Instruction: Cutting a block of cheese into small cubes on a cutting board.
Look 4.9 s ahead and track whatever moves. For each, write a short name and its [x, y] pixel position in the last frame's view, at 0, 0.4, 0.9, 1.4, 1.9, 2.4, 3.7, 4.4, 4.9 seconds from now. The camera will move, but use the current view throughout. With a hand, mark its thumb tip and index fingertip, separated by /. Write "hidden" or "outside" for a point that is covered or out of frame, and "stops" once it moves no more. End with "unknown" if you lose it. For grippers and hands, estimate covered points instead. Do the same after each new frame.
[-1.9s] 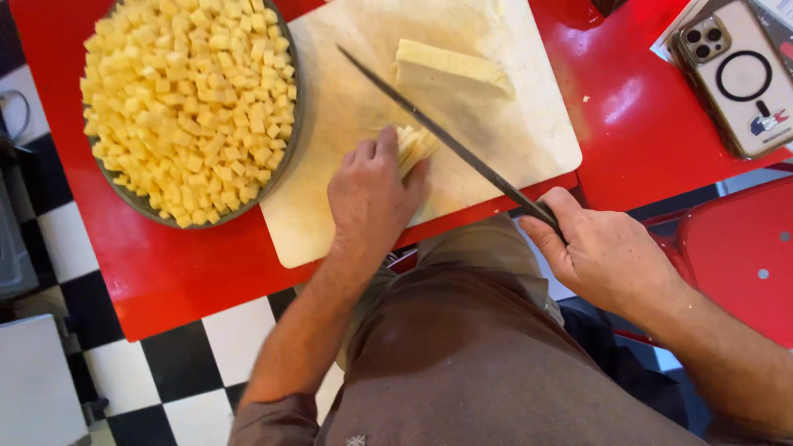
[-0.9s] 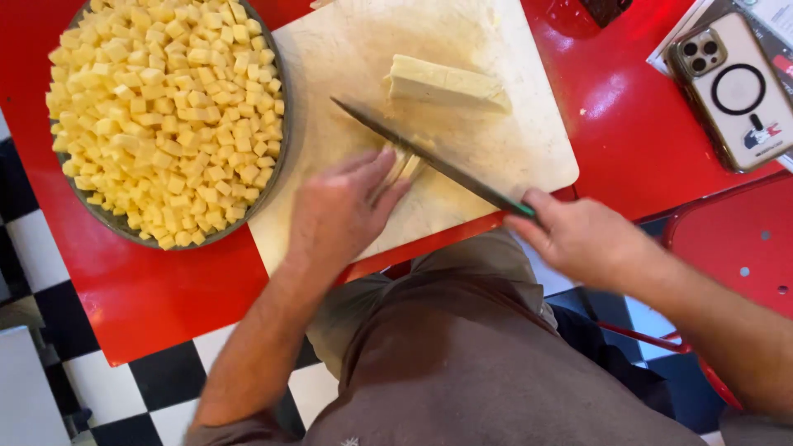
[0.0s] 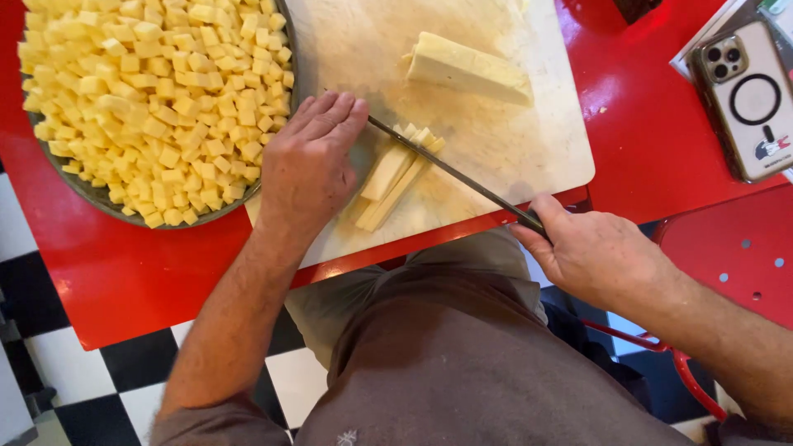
large black-handled knife: [454, 172] [458, 172] [448, 172] [449, 186] [466, 154] [465, 160] [463, 164] [456, 165] [455, 171]
bunch of cut cheese pieces: [395, 178] [398, 167] [385, 170] [385, 189] [379, 163] [416, 151] [422, 151] [413, 163] [414, 170]
left hand: [337, 139]/[361, 100] [391, 179]/[385, 138] [395, 177]/[382, 150] [331, 151]/[354, 118] [392, 181]/[368, 145] [447, 178]/[403, 130] [425, 173]/[416, 159] [426, 169]/[410, 151] [346, 135]/[375, 99]
right hand: [519, 234]/[541, 216] [513, 226]/[528, 210] [511, 236]/[537, 219] [506, 243]/[533, 226] [518, 221]/[530, 231] [527, 223]/[551, 212] [522, 222]/[532, 208] [516, 232]/[543, 221] [513, 234]/[540, 220]

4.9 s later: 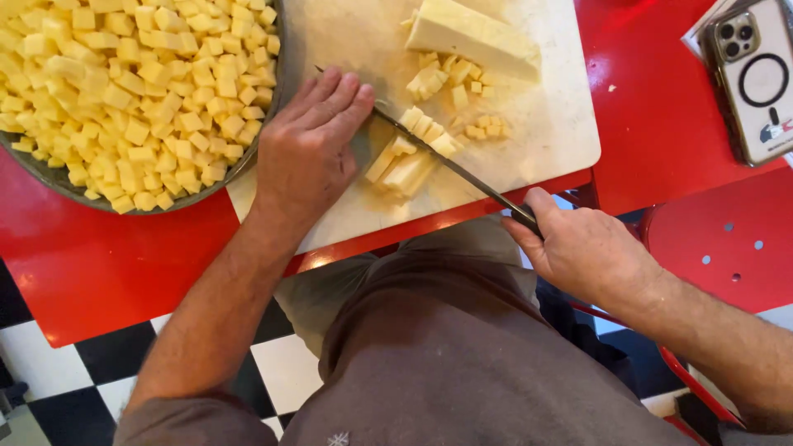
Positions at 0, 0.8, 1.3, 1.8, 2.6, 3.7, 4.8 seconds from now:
large black-handled knife: [449, 162] [443, 158] [446, 168] [460, 144] [441, 178] [436, 165] [443, 167]
left hand: [335, 124]/[365, 86] [412, 166]/[396, 150] [336, 134]/[362, 95] [406, 173]/[391, 156] [330, 141]/[358, 105] [411, 178]/[388, 156] [421, 175]/[402, 164]
right hand: [508, 228]/[536, 212] [505, 225]/[536, 216] [507, 233]/[533, 219] [503, 207]/[511, 216] [508, 243]/[531, 228] [497, 230]/[520, 220] [499, 226]/[527, 212]

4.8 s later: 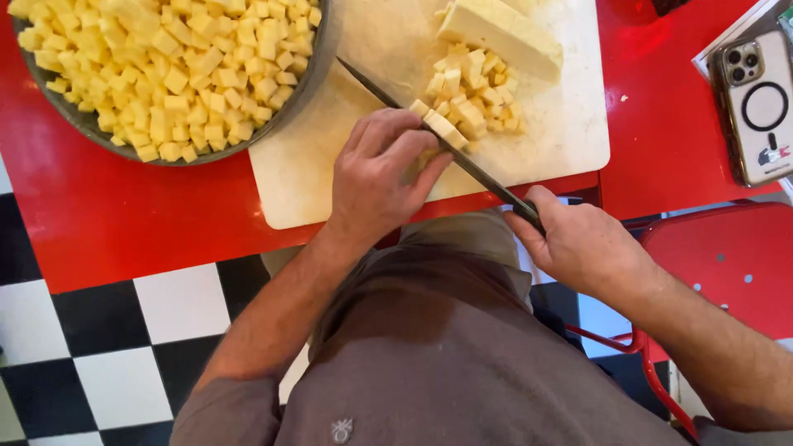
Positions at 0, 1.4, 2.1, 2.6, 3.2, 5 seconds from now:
large black-handled knife: [460, 157] [448, 160] [495, 122] [592, 115] [600, 33] [231, 118]
bunch of cut cheese pieces: [434, 136] [438, 117] [450, 109] stops
left hand: [445, 160]/[428, 146] [362, 136]/[381, 76] [385, 136]/[373, 121] [440, 129]/[460, 103] [406, 93]/[416, 72] unknown
right hand: [512, 221]/[540, 210] [506, 219]/[524, 224] [554, 175]/[571, 159] [625, 164]/[673, 132] [612, 83]/[643, 62] [198, 3]/outside

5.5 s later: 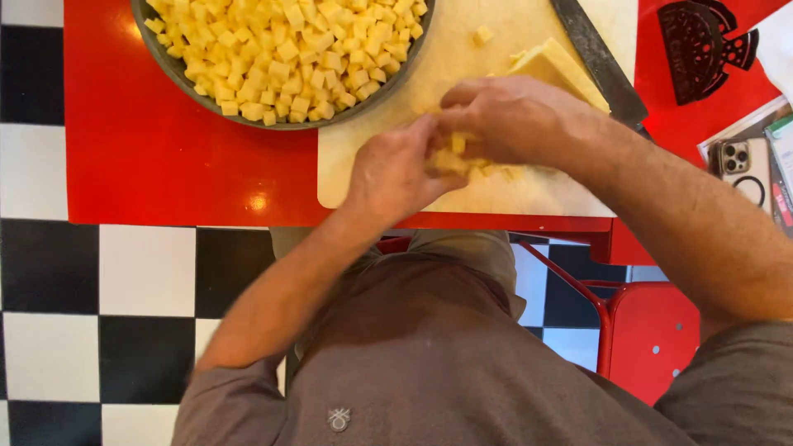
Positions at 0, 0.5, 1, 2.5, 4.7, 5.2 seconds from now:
handful of cheese cubes: [454, 149] [406, 21] outside outside hidden hidden
left hand: [459, 171]/[439, 137] [379, 36]/[387, 8] outside outside [426, 144]/[428, 113] unknown
right hand: [470, 165]/[437, 129] [406, 56]/[398, 24] outside outside [471, 59]/[462, 37] unknown

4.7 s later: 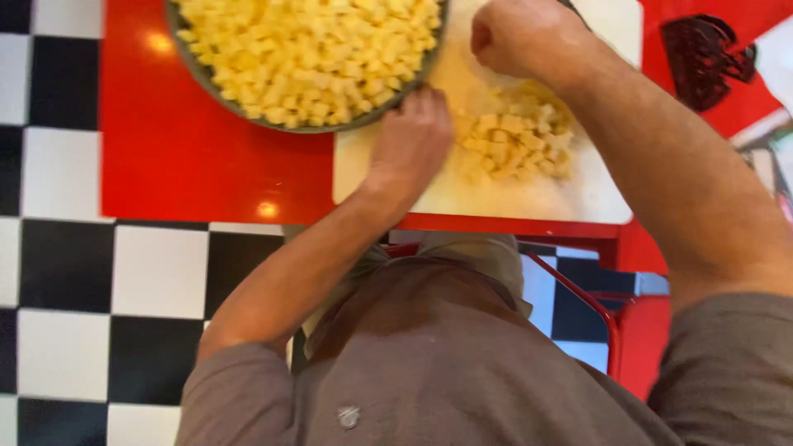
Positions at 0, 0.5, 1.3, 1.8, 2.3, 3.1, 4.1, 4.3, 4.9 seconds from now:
small clump of cheese cubes: hidden hidden hidden [497, 149] [432, 71] hidden hidden hidden hidden
small clump of cheese cubes: hidden hidden hidden hidden hidden hidden hidden [518, 117] [474, 49]

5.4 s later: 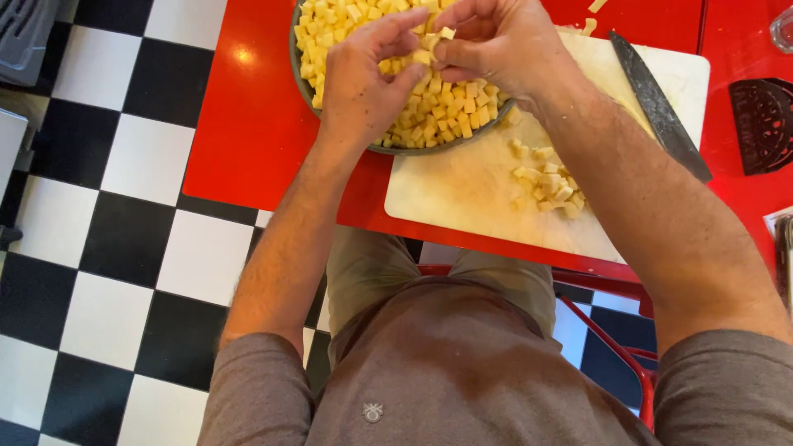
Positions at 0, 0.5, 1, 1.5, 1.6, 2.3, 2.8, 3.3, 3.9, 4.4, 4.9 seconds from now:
small clump of cheese cubes: hidden hidden hidden [450, 84] [449, 64] [438, 68] [427, 61] hidden hidden hidden hidden
small clump of cheese cubes: hidden hidden hidden hidden hidden hidden hidden hidden hidden [530, 116] [490, 78]
left hand: [424, 65]/[425, 9] [381, 64]/[388, 31] [423, 106]/[425, 92] [439, 98]/[442, 55] [436, 87]/[437, 55] [430, 82]/[435, 54] [435, 65]/[424, 35] [415, 99]/[413, 85] [430, 161]/[422, 142] [400, 118]/[406, 97] [510, 169]/[522, 147]
right hand: [440, 50]/[439, 27] [483, 62]/[491, 34] [496, 93]/[509, 80] [451, 99]/[456, 91] [447, 77]/[445, 69] [444, 70]/[448, 63] [438, 56]/[449, 52] [493, 88]/[513, 78] [501, 94]/[491, 80] [542, 123]/[522, 102] [507, 97]/[507, 85]

